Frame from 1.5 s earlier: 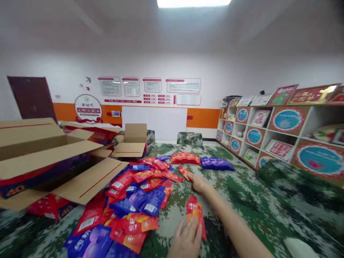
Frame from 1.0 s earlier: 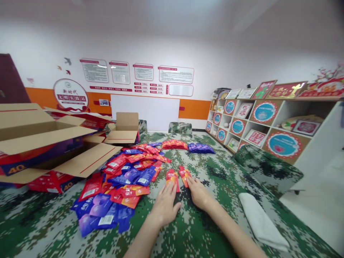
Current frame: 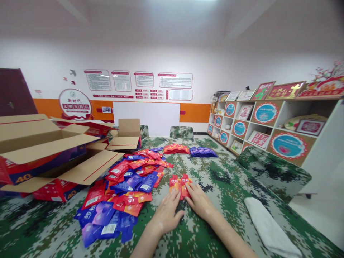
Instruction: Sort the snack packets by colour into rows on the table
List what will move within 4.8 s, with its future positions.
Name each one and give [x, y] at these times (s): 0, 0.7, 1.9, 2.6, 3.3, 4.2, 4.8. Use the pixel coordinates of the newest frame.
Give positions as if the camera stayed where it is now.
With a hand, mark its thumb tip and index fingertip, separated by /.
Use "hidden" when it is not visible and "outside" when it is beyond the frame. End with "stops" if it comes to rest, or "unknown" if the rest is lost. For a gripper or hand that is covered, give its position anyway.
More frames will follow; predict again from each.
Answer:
red snack packet: [186, 186] [184, 186] [179, 184] hidden hidden hidden [183, 184]
red snack packet: [166, 165] [166, 165] [166, 165] [165, 164] [179, 194] [188, 197] [194, 185]
left hand: [183, 213]/[182, 192] [183, 213]/[182, 192] [188, 213]/[188, 194] [184, 214]/[185, 190] [184, 184]/[183, 177] [193, 196]/[192, 192] [184, 192]/[186, 187]
right hand: [187, 197]/[185, 185] [186, 197]/[183, 188] [182, 186]/[179, 178] [174, 164]/[174, 164] [183, 170]/[183, 173] [191, 177]/[192, 184] [194, 171]/[195, 176]

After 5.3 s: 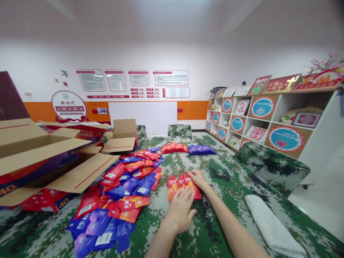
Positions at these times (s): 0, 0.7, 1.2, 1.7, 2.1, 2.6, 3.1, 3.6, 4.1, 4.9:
red snack packet: hidden hidden hidden hidden hidden [159, 170] [172, 164] [174, 190] [175, 189] [208, 181]
left hand: [197, 212]/[197, 192] [198, 212]/[197, 193] [200, 218]/[200, 198] [199, 218]/[198, 197] [200, 221]/[199, 197] [166, 185]/[168, 187] [167, 182]/[163, 177] [181, 193]/[180, 186] [183, 192]/[181, 186] [181, 191]/[182, 184]
right hand: [189, 172]/[192, 179] [194, 173]/[191, 169] [191, 182]/[187, 176] [191, 182]/[186, 176] [186, 177]/[182, 170] [161, 169]/[162, 172] [178, 155]/[178, 159] [177, 171]/[178, 175] [176, 171]/[178, 179] [205, 167]/[206, 171]

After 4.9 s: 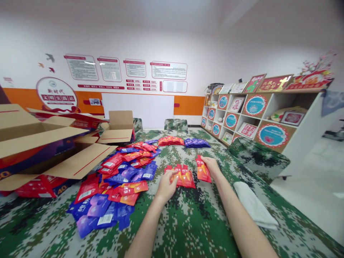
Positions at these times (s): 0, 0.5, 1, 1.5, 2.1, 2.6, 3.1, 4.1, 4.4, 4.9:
red snack packet: [203, 169] [195, 175] [194, 175] [193, 178] [192, 178] [193, 175] stops
red snack packet: [134, 188] [134, 188] [134, 188] [134, 188] [134, 188] [134, 188] [134, 188] [156, 169] [163, 164] [182, 182]
left hand: [177, 178]/[179, 172] [192, 194]/[194, 177] [199, 198]/[199, 181] [184, 185]/[189, 180] [185, 184]/[189, 179] [175, 187]/[174, 173] [171, 186]/[174, 174] [168, 173]/[171, 169] [168, 169]/[166, 162] [185, 178]/[185, 173]
right hand: [201, 157]/[201, 161] [193, 163]/[194, 169] [195, 165]/[194, 160] [189, 170]/[187, 164] [188, 170]/[185, 164] [194, 172]/[191, 164] [192, 176]/[191, 167] [158, 172]/[151, 159] [172, 177]/[168, 167] [182, 161]/[180, 165]

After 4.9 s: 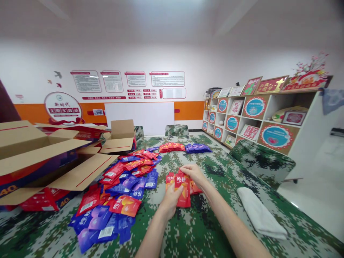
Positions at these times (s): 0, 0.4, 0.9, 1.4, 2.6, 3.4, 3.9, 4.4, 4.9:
red snack packet: [182, 190] [191, 190] [204, 178] [204, 182] stops
red snack packet: [126, 206] [126, 206] [126, 206] [126, 206] [126, 206] [126, 206] [114, 211] [111, 209] [114, 216]
left hand: [185, 185]/[185, 181] [195, 193]/[194, 187] [194, 191]/[196, 181] [196, 190]/[202, 182] [207, 199]/[209, 185] [164, 184]/[163, 173] [147, 202]/[147, 189] [144, 203]/[147, 187] [165, 175]/[161, 164]
right hand: [181, 168]/[180, 172] [190, 170]/[189, 172] [204, 163]/[203, 164] [198, 168]/[198, 170] [198, 176]/[192, 172] [170, 169]/[167, 161] [155, 161]/[154, 159] [157, 149]/[156, 150] [166, 163]/[170, 167]

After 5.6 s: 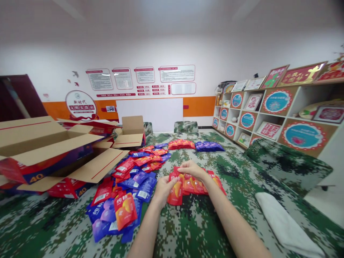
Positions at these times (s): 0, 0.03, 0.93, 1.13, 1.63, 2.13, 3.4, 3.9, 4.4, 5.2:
red snack packet: [176, 188] [176, 188] [190, 172] [186, 177] [184, 181] [184, 181] [180, 184] [178, 178] [178, 178] hidden
red snack packet: hidden hidden hidden hidden hidden hidden hidden [135, 161] [142, 162] [180, 181]
left hand: [178, 179]/[181, 178] [178, 178]/[180, 178] [178, 187]/[173, 170] [179, 195]/[177, 174] [177, 193]/[176, 174] [178, 194]/[179, 177] [176, 193]/[179, 180] [168, 179]/[171, 173] unknown
right hand: [179, 170]/[181, 174] [179, 169]/[182, 173] [193, 159]/[193, 163] [189, 163]/[190, 167] [185, 167]/[188, 171] [187, 171]/[185, 165] [179, 177]/[177, 166] [141, 168]/[138, 160] [150, 167]/[143, 161] [184, 165]/[187, 170]

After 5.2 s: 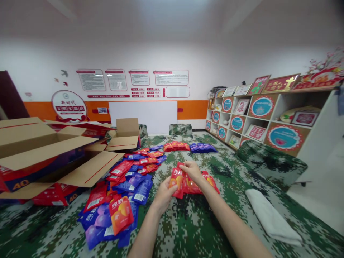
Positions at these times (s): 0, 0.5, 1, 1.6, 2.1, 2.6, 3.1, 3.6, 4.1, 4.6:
red snack packet: [177, 181] [191, 173] [191, 175] [190, 178] stops
red snack packet: hidden hidden hidden hidden hidden hidden [117, 169] [119, 172] [152, 160] [170, 182]
left hand: [180, 186]/[179, 175] [183, 184]/[181, 173] [182, 192]/[186, 183] [195, 202]/[198, 187] [195, 205]/[198, 189] [194, 206]/[196, 188] [187, 198]/[186, 180] [184, 195]/[184, 178] unknown
right hand: [180, 166]/[182, 171] [194, 160]/[196, 165] unknown

